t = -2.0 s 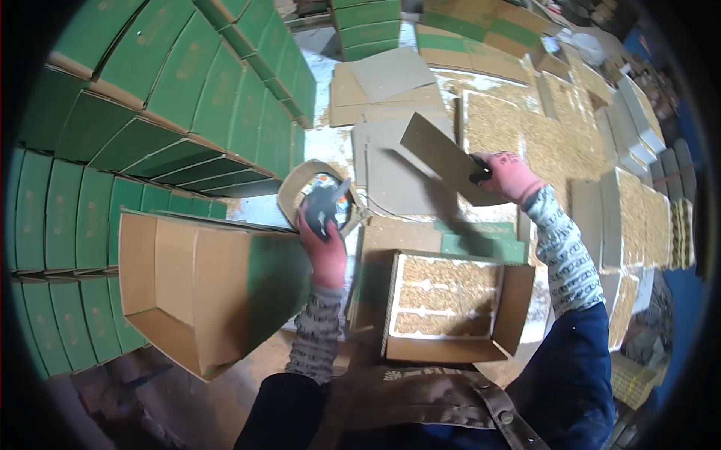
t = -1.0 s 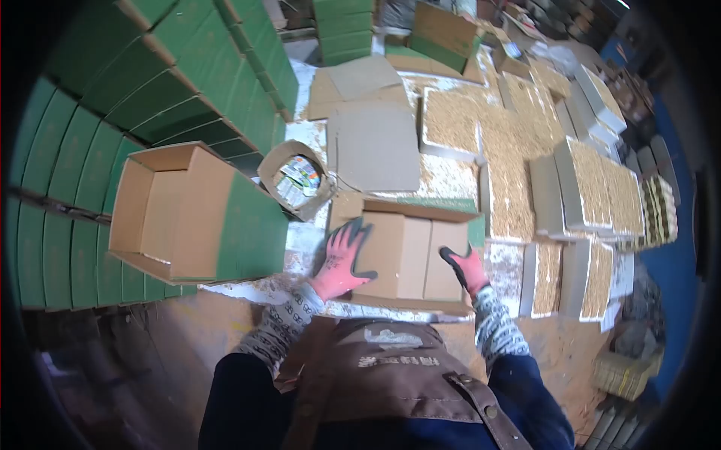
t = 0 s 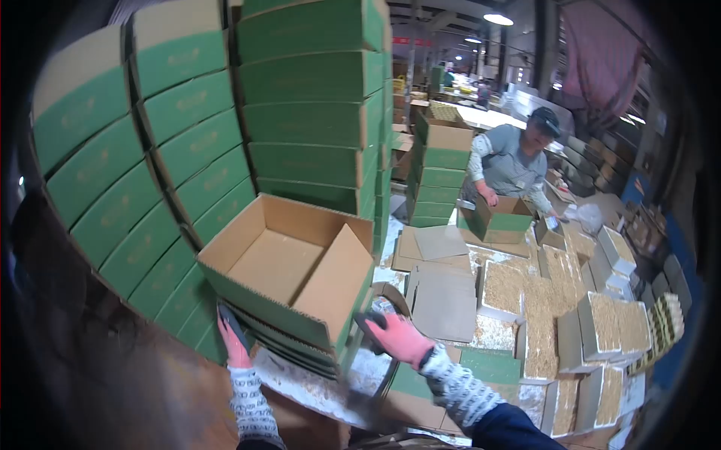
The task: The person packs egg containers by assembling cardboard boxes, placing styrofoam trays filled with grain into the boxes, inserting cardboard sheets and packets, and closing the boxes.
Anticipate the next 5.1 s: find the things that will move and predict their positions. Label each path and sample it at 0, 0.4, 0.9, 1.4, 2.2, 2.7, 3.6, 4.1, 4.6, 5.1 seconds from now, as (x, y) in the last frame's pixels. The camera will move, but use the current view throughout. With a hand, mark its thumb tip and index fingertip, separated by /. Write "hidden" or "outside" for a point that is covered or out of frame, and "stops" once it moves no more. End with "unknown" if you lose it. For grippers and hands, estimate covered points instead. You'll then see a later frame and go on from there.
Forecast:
green and brown cardboard box: (453, 388) (453, 388) (482, 389) (494, 402) (461, 379) (447, 384) (449, 397) (440, 397) (457, 393) (463, 395)
styrofoam tray of grain: (603, 326) (603, 326) (603, 326) (603, 326) (603, 326) (603, 326) (603, 326) (601, 313) (563, 313) (485, 380)
left hand: (227, 318)/(217, 304) (385, 420)/(392, 402) (470, 408)/(484, 391) (451, 387)/(452, 379) (457, 397)/(460, 364) (453, 384)/(433, 350) (436, 371)/(436, 353) (422, 368)/(419, 356) (440, 362)/(439, 349) (434, 368)/(430, 352)
right hand: (365, 329)/(372, 316) (462, 442)/(470, 412) (534, 376)/(555, 361) (553, 380)/(572, 369) (481, 380)/(472, 371) (471, 384)/(487, 354) (539, 399)/(556, 390) (608, 319)/(611, 342) (572, 351)/(578, 340) (519, 389)/(524, 368)

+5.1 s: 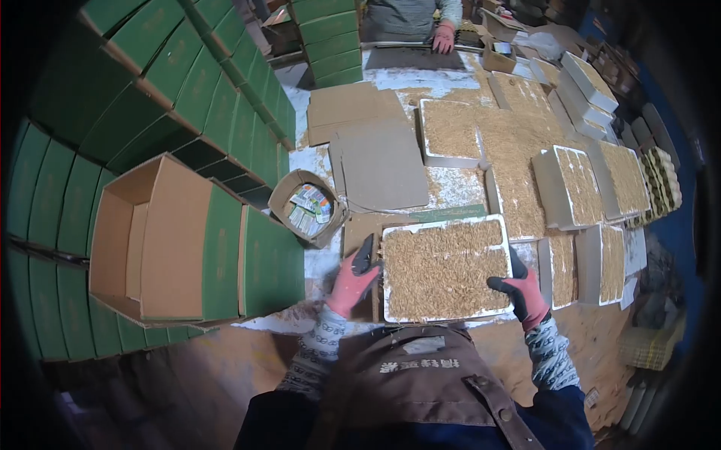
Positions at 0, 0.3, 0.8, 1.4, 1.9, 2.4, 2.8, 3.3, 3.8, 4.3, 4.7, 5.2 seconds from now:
green and brown cardboard box: (434, 279) (430, 279) (423, 284) (423, 284) (428, 276) (418, 261) (195, 156) (126, 225) stops
green and brown cardboard box: (411, 217) (411, 217) (411, 217) (411, 217) (411, 217) (411, 217) (411, 217) (411, 217) (411, 250) (425, 254) (404, 243) (401, 253)
styrofoam tray of grain: (446, 269) (418, 279) (418, 283) (418, 283) hidden hidden hidden hidden hidden hidden hidden hidden
cardboard sheet: (383, 166) (383, 166) (379, 173) (410, 206) (431, 277) (309, 234) (155, 171) (118, 220) hidden hidden hidden hidden
small colorful packet: hidden hidden (298, 195) (406, 260) hidden hidden hidden hidden hidden hidden hidden hidden
left hand: (375, 267)/(366, 246) (357, 261)/(349, 239) (306, 194)/(293, 191) (394, 289)/(397, 271) (383, 298)/(387, 273) (331, 300)/(351, 285) (117, 313)/(108, 297) (132, 335)/(123, 325) (389, 340)/(399, 304) (393, 310)/(398, 274) (390, 286)/(397, 257) (406, 279)/(402, 246)
right hand: (491, 286)/(494, 251) (458, 298)/(469, 273) (402, 174)/(395, 135) (457, 241)/(446, 231) (480, 272)/(484, 244) (488, 253)/(481, 242) (361, 199)/(362, 150) (285, 269)/(281, 226) (489, 311)/(499, 285) (531, 271)/(555, 251) (460, 285)/(461, 255) (472, 205)/(478, 174)

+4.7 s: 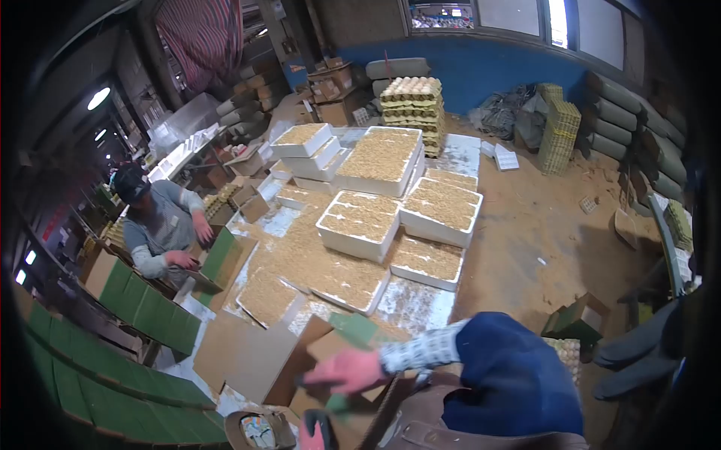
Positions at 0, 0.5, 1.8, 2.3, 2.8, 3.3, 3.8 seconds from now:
green and brown cardboard box: (338, 382) (341, 391) (338, 410) (352, 410) (354, 400) (355, 390) (361, 397)
styrofoam tray of grain: (349, 281) (349, 281) (347, 281) (310, 341) (327, 386) (351, 395) (354, 396)
left hand: (325, 428)/(304, 413) (317, 419)/(293, 408) (297, 438)/(283, 436) (295, 428)/(287, 422) (301, 423)/(296, 416) (310, 429)/(297, 423) (249, 425)/(236, 431)
right hand: (341, 390)/(314, 380) (285, 353)/(271, 332) (364, 290)/(378, 281) (361, 341)/(347, 314) (359, 362)/(336, 335) (378, 372)/(358, 346) (275, 346)/(252, 330)

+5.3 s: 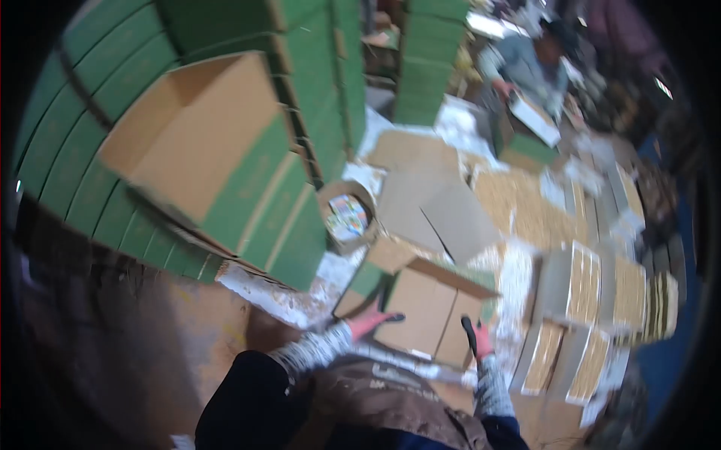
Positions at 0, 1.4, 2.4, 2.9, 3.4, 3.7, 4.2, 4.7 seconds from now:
green and brown cardboard box: (437, 315) (194, 116) stops
green and brown cardboard box: (377, 272) (422, 307) (436, 305) (425, 308) (419, 293) (412, 300) (419, 320) (438, 302)
styrofoam tray of grain: (575, 285) (575, 285) (575, 285) (575, 285) (575, 285) (577, 286) (500, 275) (434, 296)
left hand: (396, 312)/(388, 288) (343, 343)/(362, 312) (404, 319)/(418, 301) (416, 306)/(426, 283) (386, 266)/(386, 242) (379, 267)/(371, 250) (397, 262)/(400, 257) (370, 244)/(367, 234)
right hand: (466, 319)/(473, 312) (417, 368)/(428, 339) (453, 323)/(461, 300) (497, 277)/(519, 264) (456, 355)/(470, 338) (570, 310)/(571, 318) (505, 341)/(515, 320) (462, 336)/(487, 312)

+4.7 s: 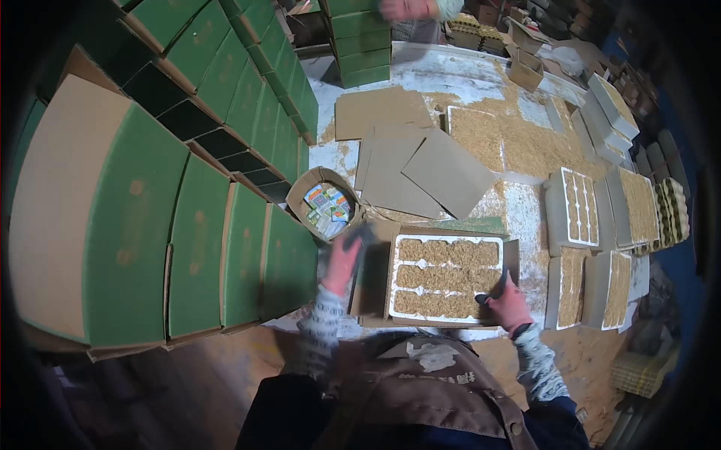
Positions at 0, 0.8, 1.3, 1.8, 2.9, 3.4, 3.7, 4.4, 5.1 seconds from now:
green and brown cardboard box: (451, 279) (451, 279) (450, 285) (438, 279) hidden (24, 198) (32, 187) (132, 217) (132, 217)
green and brown cardboard box: (434, 227) (434, 227) (434, 227) (434, 227) (434, 227) (434, 227) (434, 227) (486, 312) (454, 289)
cardboard sheet: (448, 172) (444, 167) (447, 285) (447, 281) hidden hidden hidden hidden hidden
left hand: (361, 236)/(353, 225) (421, 247)/(420, 236) (392, 279)/(376, 252) (412, 297)/(410, 259) (56, 287)/(41, 272) (55, 286)/(47, 273) (60, 275)/(53, 269) (412, 365)/(432, 323) (382, 363)/(408, 333)
right hand: (486, 302)/(505, 269) (482, 178)/(481, 160) (473, 316)/(466, 307) (475, 273)/(490, 257) unknown

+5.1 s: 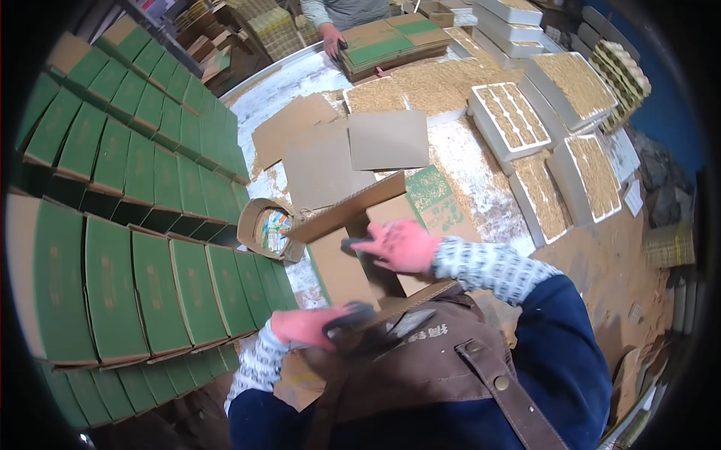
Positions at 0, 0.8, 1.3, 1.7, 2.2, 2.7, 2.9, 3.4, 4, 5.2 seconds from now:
green and brown cardboard box: (366, 253) (358, 233) (378, 260) (381, 255) (386, 247) (379, 240) (379, 240) (379, 240) (387, 246) hidden
styrofoam tray of grain: (509, 118) (509, 118) (511, 112) (497, 108) (381, 238) (388, 245) (388, 245) (388, 245) hidden hidden
cardboard sheet: (389, 139) (389, 139) (389, 139) (389, 139) (389, 139) (389, 139) (383, 142) (354, 165) (377, 249) hidden
small colorful packet: hidden hidden hidden hidden hidden (272, 220) (268, 221) (376, 231) hidden hidden
left hand: (345, 346)/(360, 310) (315, 274)/(318, 256) (329, 256)/(312, 244) (329, 256)/(315, 239) (328, 255)/(316, 243) (278, 218)/(259, 219) (270, 222)/(257, 225) (375, 259)/(369, 239) (371, 277)/(367, 250) (58, 351)/(46, 348)
right hand: (382, 261)/(358, 241) (443, 264)/(447, 232) (523, 126)/(543, 146) (522, 154)/(535, 140) (428, 239)/(429, 201) (400, 202)/(405, 192) (402, 128)/(398, 91) (404, 179)/(378, 171) (432, 225)/(438, 193) unknown

